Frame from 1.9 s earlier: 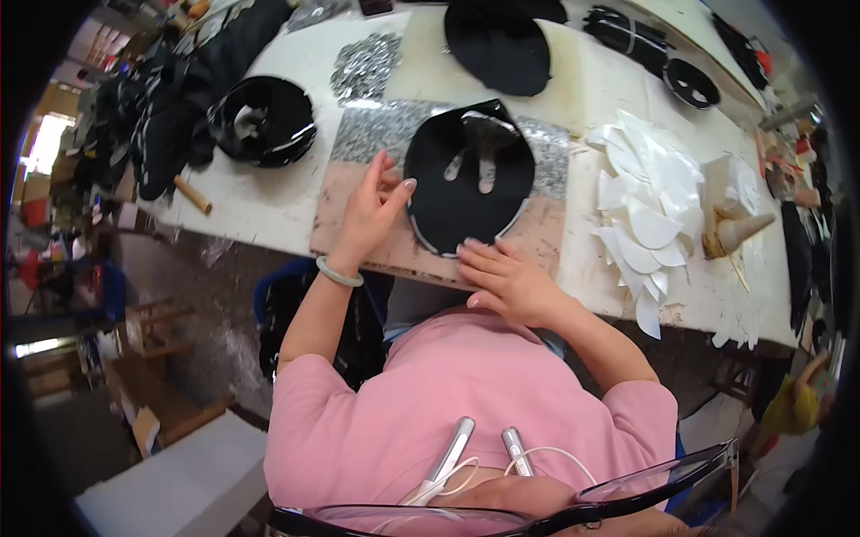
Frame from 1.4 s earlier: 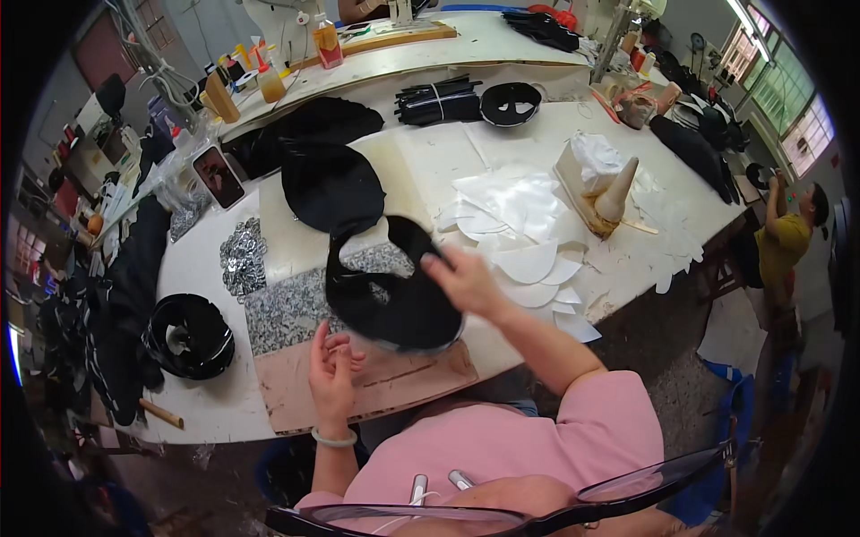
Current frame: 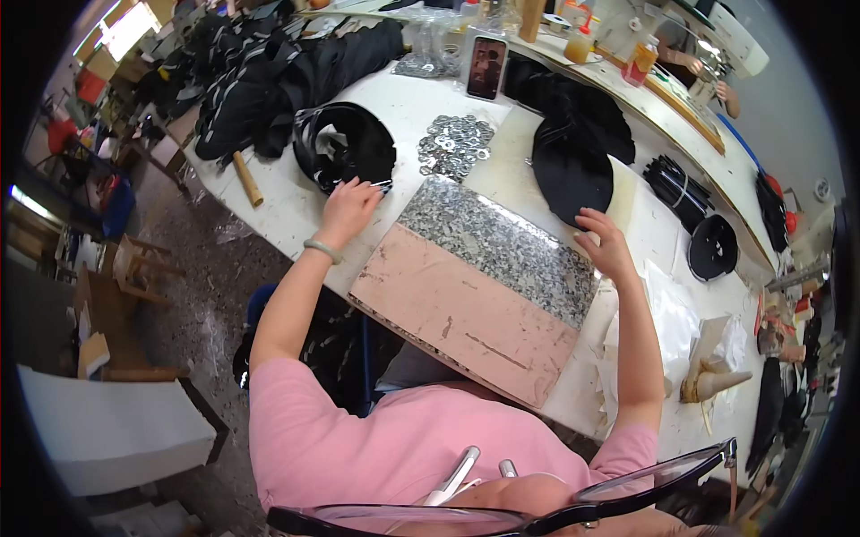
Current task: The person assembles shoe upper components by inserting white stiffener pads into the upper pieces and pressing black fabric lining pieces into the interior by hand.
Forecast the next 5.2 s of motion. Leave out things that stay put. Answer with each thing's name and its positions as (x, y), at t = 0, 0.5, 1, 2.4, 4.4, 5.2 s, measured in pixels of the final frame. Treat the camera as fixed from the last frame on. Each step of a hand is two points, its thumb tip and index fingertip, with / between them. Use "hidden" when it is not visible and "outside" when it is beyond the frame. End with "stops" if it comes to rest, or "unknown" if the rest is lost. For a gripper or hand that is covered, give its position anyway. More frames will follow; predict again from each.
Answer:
glossy black shoe upper with grey interior: (344, 148) (337, 162) (498, 278) (527, 286) (525, 281) (511, 278)
white half-moon toe stiffener: hidden (656, 328) (632, 363) (507, 350) (505, 321) (505, 321)
left hand: (372, 193)/(370, 185) (285, 146)/(279, 134) (469, 205)/(477, 210) (488, 340)/(484, 336) (552, 270)/(563, 226) (457, 283)/(485, 285)
right hand: (578, 239)/(580, 221) (675, 364)/(674, 356) (626, 363)/(643, 356) (536, 359)/(541, 357) (679, 446)/(682, 445) (708, 453)/(706, 453)

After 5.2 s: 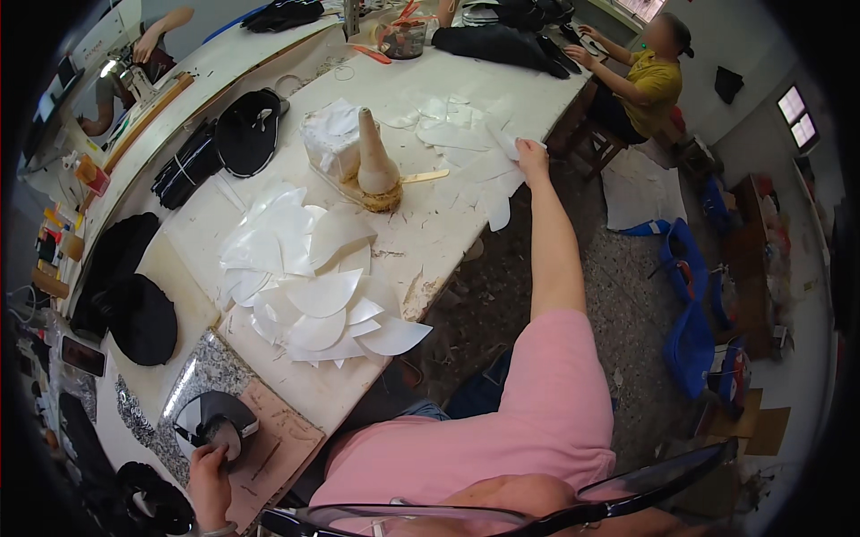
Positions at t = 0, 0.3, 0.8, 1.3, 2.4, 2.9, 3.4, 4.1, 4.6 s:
glossy black shoe upper with grey interior: (215, 424) (210, 435) (207, 456) (207, 443) (183, 453) (185, 457) (200, 455) (196, 452) (187, 477)
white half-moon toe stiffener: (253, 435) (253, 435) (253, 435) (195, 455) (169, 436) (170, 435) (180, 430) (172, 413) (157, 471)
long white heel stiffener: (505, 142) (551, 123) (262, 381) (280, 388) (224, 431) (238, 446) (255, 467) (259, 473) (219, 466)
left hand: (219, 472)/(221, 450) (242, 494)/(209, 457) (274, 399)/(263, 382) (263, 428)/(243, 415) (222, 461)/(213, 433) (239, 464)/(240, 455) (260, 485)/(257, 473) (247, 476)/(245, 468) (214, 480)/(201, 466)
right hand: (508, 141)/(510, 140) (560, 138)/(561, 135) (324, 418)/(302, 392) (274, 379)/(269, 378) (224, 431)/(217, 424) (241, 448)/(234, 440) (240, 462)/(217, 418) (244, 467)/(214, 430) (247, 464)/(250, 454)

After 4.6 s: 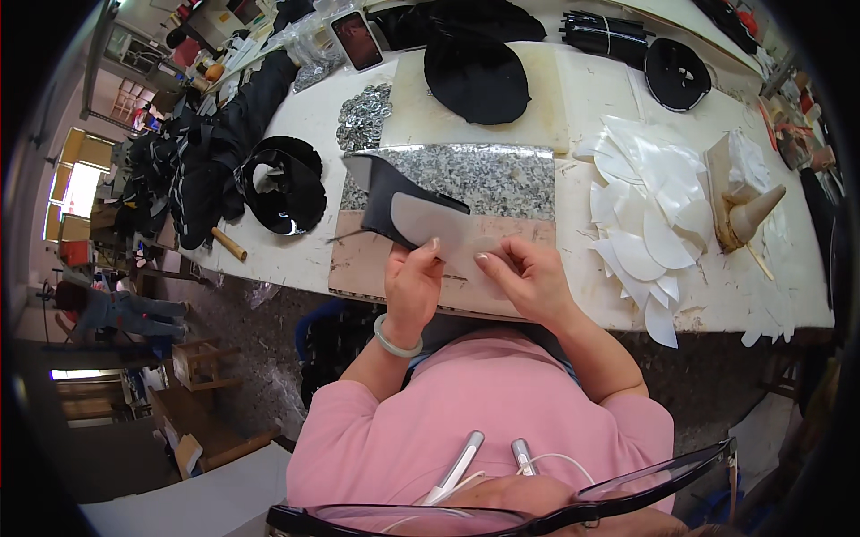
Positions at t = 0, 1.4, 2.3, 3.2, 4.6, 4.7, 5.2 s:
glossy black shoe upper with grey interior: (403, 208) (416, 217) (417, 223) (464, 186) (499, 203) (486, 234) (477, 263)
long white heel stiffener: (450, 236) (442, 242) (442, 261) (424, 261) hidden hidden hidden
left hand: (430, 240)/(431, 217) (448, 241)/(450, 233) (449, 256)/(454, 240) (461, 255)/(455, 232) (466, 222)/(462, 199) (469, 228)/(470, 219) (448, 224)/(463, 237)
right hand: (482, 266)/(488, 262) (471, 260)/(480, 263) (472, 263)/(482, 265) (493, 214)/(470, 189) (513, 209)/(477, 186) (507, 217)/(473, 196) (507, 229)/(478, 198)

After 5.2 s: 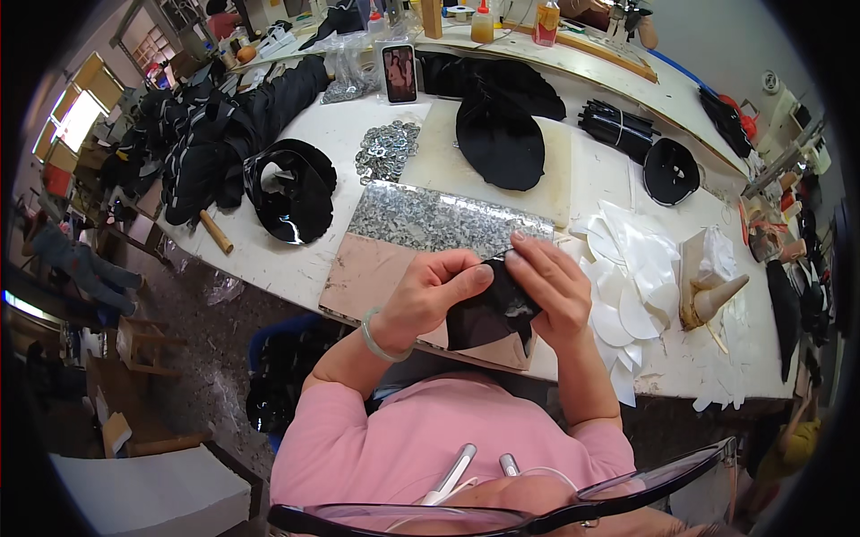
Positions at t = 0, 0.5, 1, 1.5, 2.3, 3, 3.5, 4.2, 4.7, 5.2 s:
glossy black shoe upper with grey interior: (492, 309) (472, 301) (462, 293) (440, 273) (432, 273) (432, 273) (437, 275) (454, 260) (445, 281) (439, 264)
white half-moon toe stiffener: hidden (476, 351) (460, 342) (453, 313) (463, 324) (463, 324) (450, 316) (477, 295) (448, 312) (446, 297)
black fabric lining piece: (500, 141) (500, 141) (500, 141) (500, 141) (502, 146) (517, 238) (504, 241) (592, 282) (462, 278) (456, 264)
left hand: (482, 270)/(487, 284) (440, 225)/(443, 216) (431, 262)/(428, 240) (392, 248)/(382, 223) (485, 229)/(499, 229) (535, 267)/(532, 270) (411, 233)/(410, 203) (415, 206)/(419, 198) (408, 208)/(419, 201) (403, 208)/(412, 203)
right hand: (522, 284)/(511, 254) (512, 255)/(509, 241) (500, 253)/(500, 237) (512, 202)/(523, 183) (529, 155)/(525, 150) (504, 217)/(511, 176) (491, 213)/(498, 175) (550, 224)/(537, 219) (421, 230)/(416, 221) (419, 215)/(421, 209)

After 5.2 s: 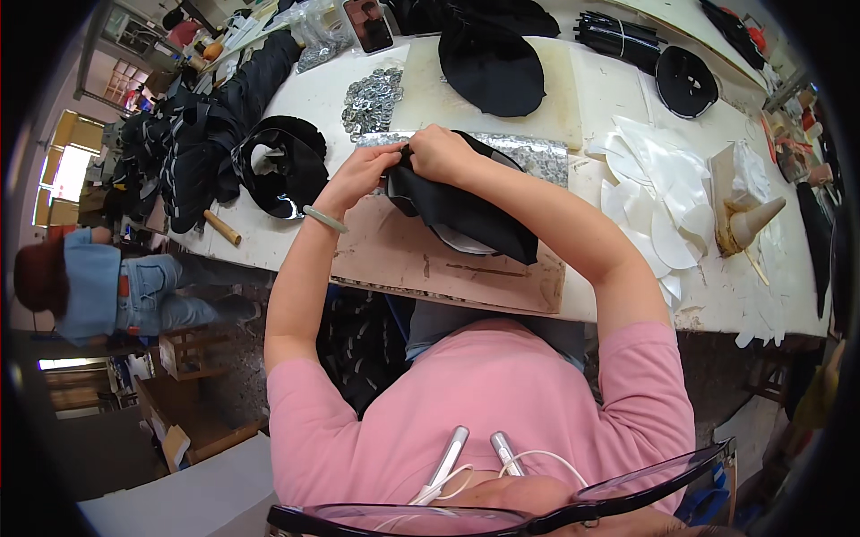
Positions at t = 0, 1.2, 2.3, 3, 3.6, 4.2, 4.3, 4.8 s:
glossy black shoe upper with grey interior: (450, 208) (440, 207) (468, 193) (478, 173) (490, 154) (449, 225) (445, 225) (462, 210)
white half-moon toe stiffener: (464, 242) (452, 236) (492, 225) (518, 195) hidden hidden hidden hidden
black fabric lining piece: (468, 205) (461, 199) (479, 183) (486, 159) (510, 174) (454, 244) (450, 243) (469, 250)
left hand: (398, 157)/(408, 150) (397, 154)/(402, 145) (421, 156)/(434, 145) (438, 154)/(463, 133) (424, 146)/(438, 119) (400, 201)/(399, 172) (398, 200)/(397, 173) (414, 182)/(421, 171)
right hand: (418, 161)/(419, 154) (422, 149)/(428, 143) (447, 148)/(460, 133) (479, 133)/(490, 127) (439, 189)/(448, 172) (466, 338)/(449, 310) (499, 336)/(481, 319) (435, 192)/(433, 184)

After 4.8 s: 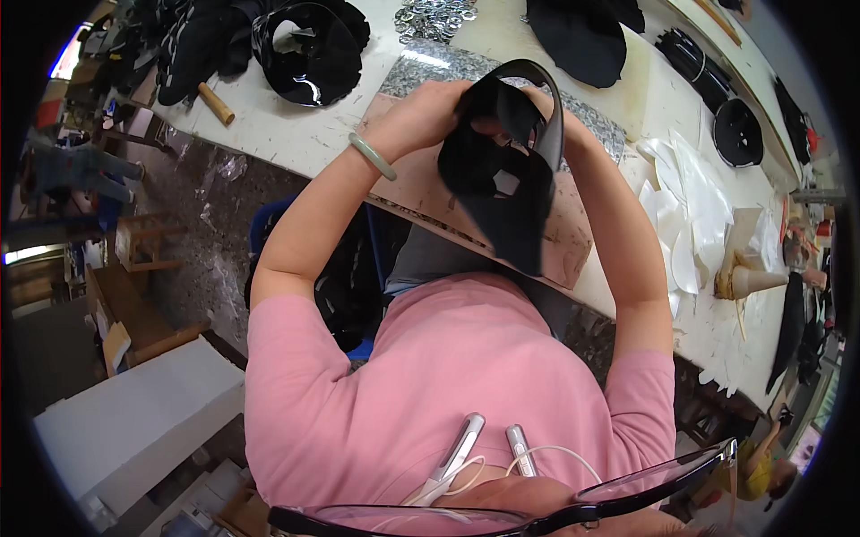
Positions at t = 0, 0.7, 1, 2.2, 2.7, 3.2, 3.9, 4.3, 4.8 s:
glossy black shoe upper with grey interior: (503, 150) (537, 183) (489, 171) (460, 190) (474, 218) (483, 238) (502, 226) (498, 206) (486, 128)
white half-moon toe stiffener: hidden (583, 214) hidden hidden hidden hidden (444, 311) (477, 285) (547, 216)
black fabric lining piece: (500, 195) (512, 209) (472, 203) (506, 179) (504, 197) (540, 238) (440, 258) (474, 229) (467, 163)
left hand: (466, 103)/(477, 95) (496, 124)/(507, 104) (498, 125)/(506, 108) (473, 152)/(469, 99) (451, 146)/(472, 116) (488, 161)/(508, 134) (495, 148)/(529, 117) (491, 125)/(503, 111) (454, 85)/(451, 77)
right hand: (489, 121)/(485, 113) (535, 206)/(520, 201) (522, 170)/(524, 151) (515, 134)/(529, 124) (519, 154)/(522, 137) (551, 186)/(549, 168) (555, 160)/(547, 123) (523, 131)/(510, 107) (608, 160)/(619, 131)

